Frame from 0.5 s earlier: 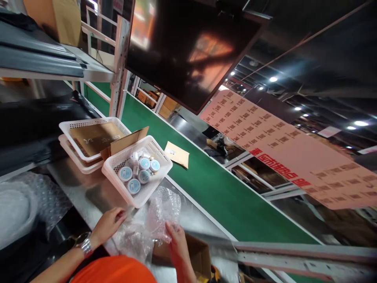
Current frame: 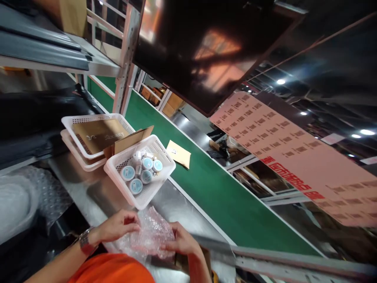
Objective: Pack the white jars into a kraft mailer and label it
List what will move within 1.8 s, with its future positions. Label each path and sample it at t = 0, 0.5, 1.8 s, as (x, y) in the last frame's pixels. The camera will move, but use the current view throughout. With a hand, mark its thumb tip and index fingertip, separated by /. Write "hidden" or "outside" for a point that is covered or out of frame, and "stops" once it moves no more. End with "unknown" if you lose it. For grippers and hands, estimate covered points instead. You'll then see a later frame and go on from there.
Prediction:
clear bubble wrap pouch: (144, 234) (140, 232) (125, 234)
second bubble wrap pouch: (158, 232) hidden (164, 171)
left hand: (141, 227)/(137, 231) (122, 233)/(124, 228) (119, 233)/(121, 232)
right hand: (162, 250)/(161, 244) (144, 177)/(147, 170) (168, 172)/(167, 170)

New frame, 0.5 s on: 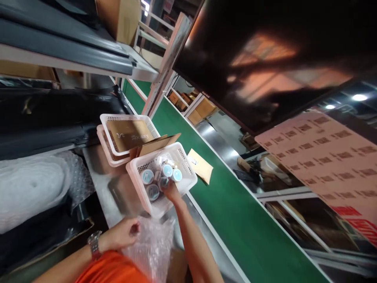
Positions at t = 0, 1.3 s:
clear bubble wrap pouch: (152, 245) (135, 239)
right hand: (163, 185)/(166, 178) (190, 187)/(188, 184)

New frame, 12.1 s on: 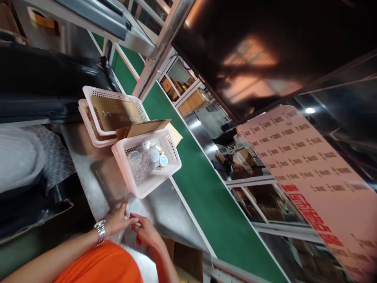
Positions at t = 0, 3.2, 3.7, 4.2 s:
white jar with blue label: (163, 160) (139, 216) stops
left hand: (137, 219)/(131, 206) (137, 207)/(135, 214) (136, 209)/(133, 216) (137, 210)/(133, 216)
right hand: (132, 225)/(128, 220) (142, 216)/(139, 211) (148, 176)/(143, 173) (154, 155)/(150, 152)

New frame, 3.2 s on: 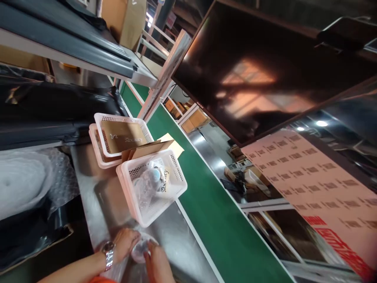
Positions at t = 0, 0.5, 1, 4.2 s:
clear bubble wrap pouch: (140, 252) (138, 256) (140, 253) (137, 260)
white jar with blue label: (156, 175) (156, 175) (156, 171) (138, 247)
right hand: (144, 249)/(141, 242) (151, 200)/(146, 196) (157, 177)/(153, 173) (135, 255)/(145, 238)

